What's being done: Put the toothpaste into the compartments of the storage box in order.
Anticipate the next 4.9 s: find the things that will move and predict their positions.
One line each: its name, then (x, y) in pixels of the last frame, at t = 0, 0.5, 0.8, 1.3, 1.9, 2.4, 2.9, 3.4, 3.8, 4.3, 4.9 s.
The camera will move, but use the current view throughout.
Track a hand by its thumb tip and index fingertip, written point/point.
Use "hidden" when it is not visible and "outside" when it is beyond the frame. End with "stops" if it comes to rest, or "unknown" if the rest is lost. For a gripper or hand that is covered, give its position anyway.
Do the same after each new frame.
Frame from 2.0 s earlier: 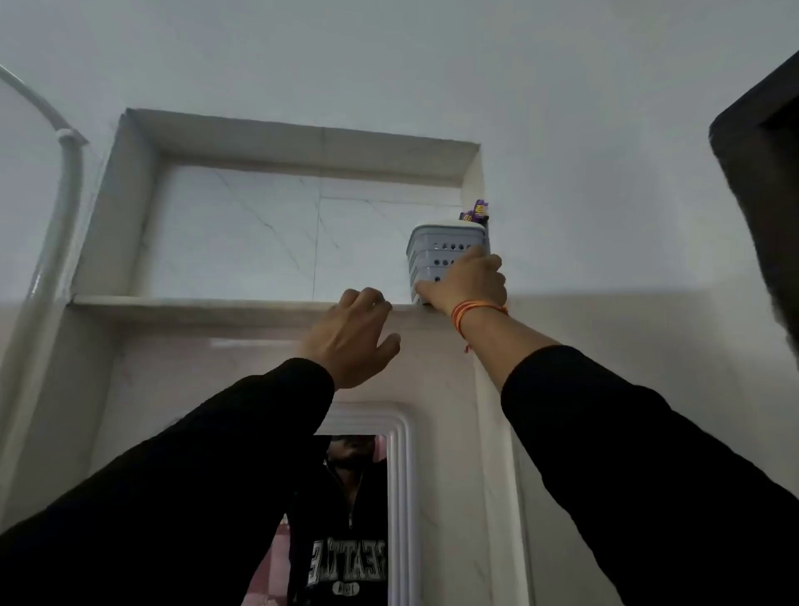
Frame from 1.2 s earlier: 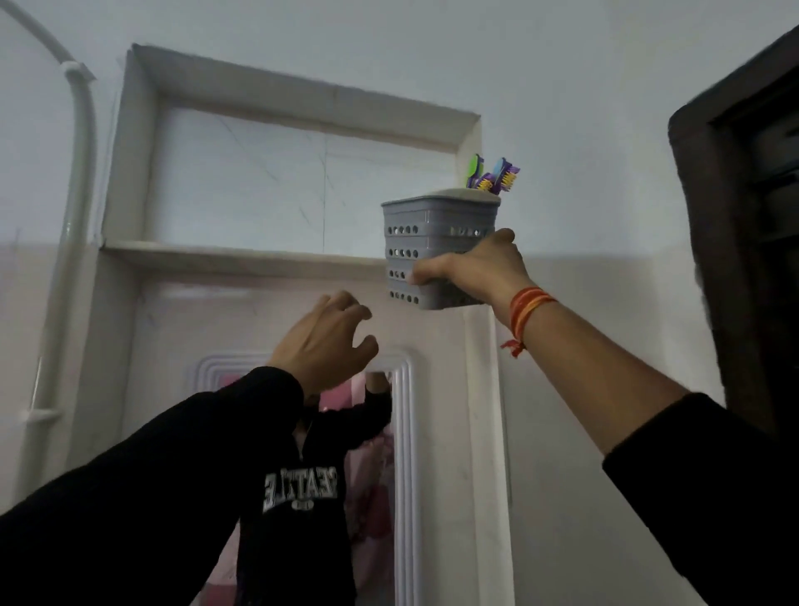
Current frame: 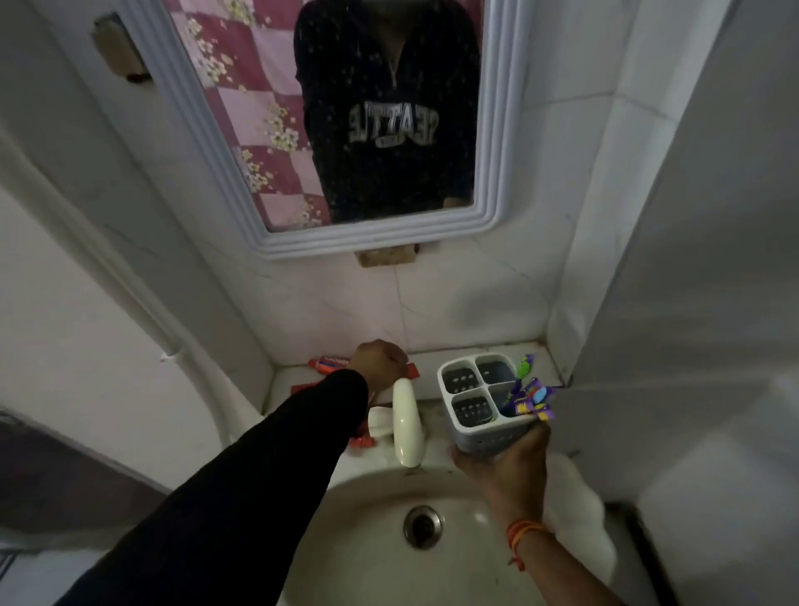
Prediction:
gray storage box with toothbrushes: (486, 402) (476, 413) (476, 414) (478, 420) (477, 422) (477, 415) (477, 415) (477, 416) (477, 419) (477, 414) (478, 413)
red toothpaste tube: (402, 371) (411, 372) (430, 337) (487, 349) (493, 387) (496, 396) (496, 396) (496, 396) hidden hidden hidden
red toothpaste tube with white cap: hidden hidden hidden hidden (380, 397) (380, 397) (368, 404) (435, 316) (496, 377) (491, 384) (491, 384)
left hand: (406, 370)/(404, 364) (405, 377)/(409, 359) (427, 348)/(424, 340) (492, 342)/(492, 354) (484, 389)/(488, 387) (376, 386)/(360, 377) (382, 389)/(357, 364) (445, 312)/(420, 290) (488, 363)/(477, 366) (401, 357)/(404, 357) (367, 431)/(361, 432)
right hand: (448, 454)/(518, 420) (452, 461)/(493, 418) (458, 465)/(486, 422) (474, 474)/(486, 432) stops

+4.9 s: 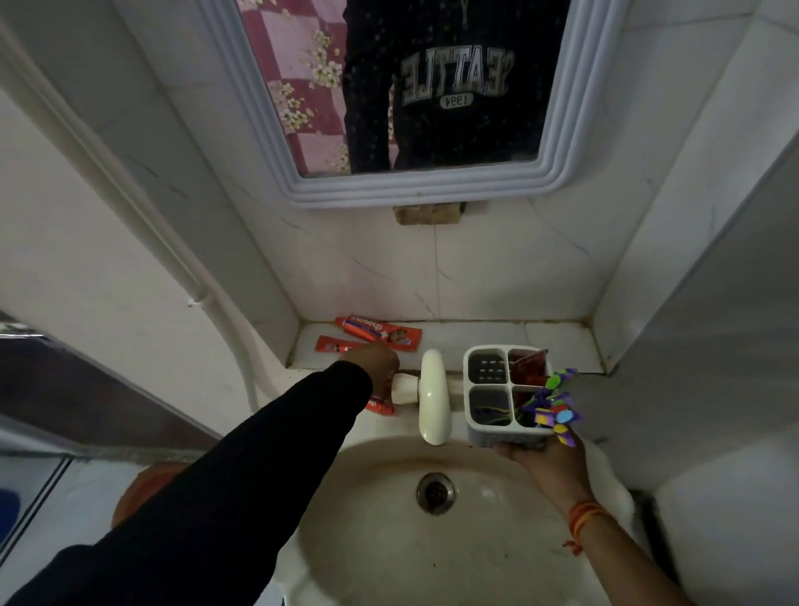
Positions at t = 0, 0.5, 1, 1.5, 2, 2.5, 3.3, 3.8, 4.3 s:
slim red toothpaste tube: (378, 389) (417, 308) (496, 326) (489, 360) (487, 372) (481, 371) (481, 371) (481, 371) hidden
small red toothpaste tube with red cap: (378, 407) (378, 407) (378, 407) (378, 407) (378, 407) (378, 407) (355, 356) (479, 345) (480, 366)
left hand: (389, 398)/(383, 398) (408, 338)/(395, 334) (516, 347)/(504, 334) (489, 368)/(493, 353) (477, 369)/(477, 361) (393, 355)/(399, 354) (350, 356)/(357, 343) (478, 320)/(484, 307) (474, 351)/(478, 348)

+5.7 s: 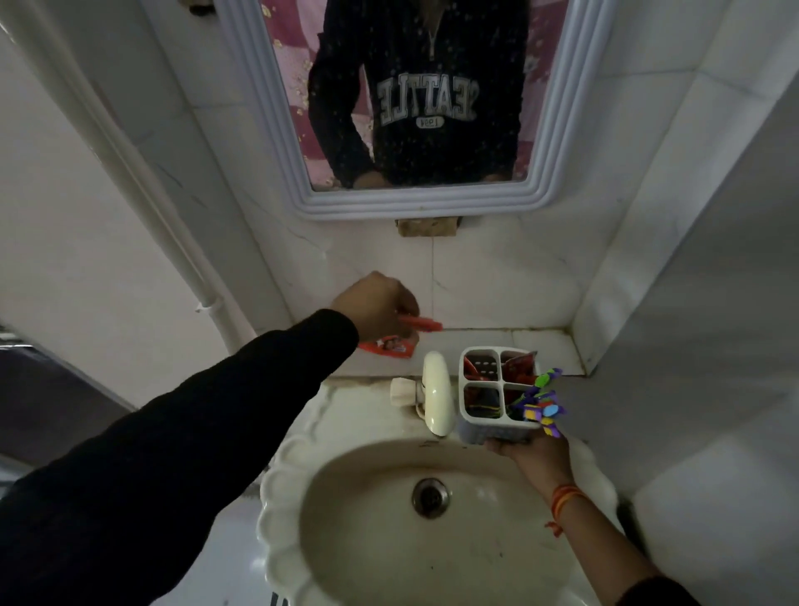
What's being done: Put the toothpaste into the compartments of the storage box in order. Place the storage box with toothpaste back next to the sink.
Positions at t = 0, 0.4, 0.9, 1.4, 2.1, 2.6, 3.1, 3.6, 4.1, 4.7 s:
gray storage box with toothbrushes: (499, 394) (499, 396) (497, 395) (497, 393) (497, 394) (498, 394) (496, 395) (494, 395) (533, 334) (554, 327)
flat red toothpaste tube: (412, 322) (479, 387) (479, 400) (476, 406) (476, 406) (476, 406) hidden hidden hidden hidden
wide red and blue toothpaste tube: (385, 346) (385, 346) (388, 341) (389, 339) (409, 320) (500, 349) (498, 393) (495, 397) (552, 321) (552, 321)
left hand: (413, 332)/(412, 319) (482, 377)/(483, 369) (471, 385)/(486, 377) (374, 347)/(380, 337) (405, 318)/(396, 327) (493, 332)/(483, 336) (495, 387)/(488, 376) (486, 394)/(487, 375) (518, 290)/(510, 329) (542, 290)/(550, 313)
right hand: (484, 446)/(504, 413) (485, 449)/(503, 418) (485, 445)/(504, 415) (484, 443)/(503, 411) (485, 445)/(502, 415) (485, 447)/(502, 417) (484, 447)/(503, 416) (493, 447)/(504, 401) (530, 386)/(540, 347) (552, 371)/(571, 347)

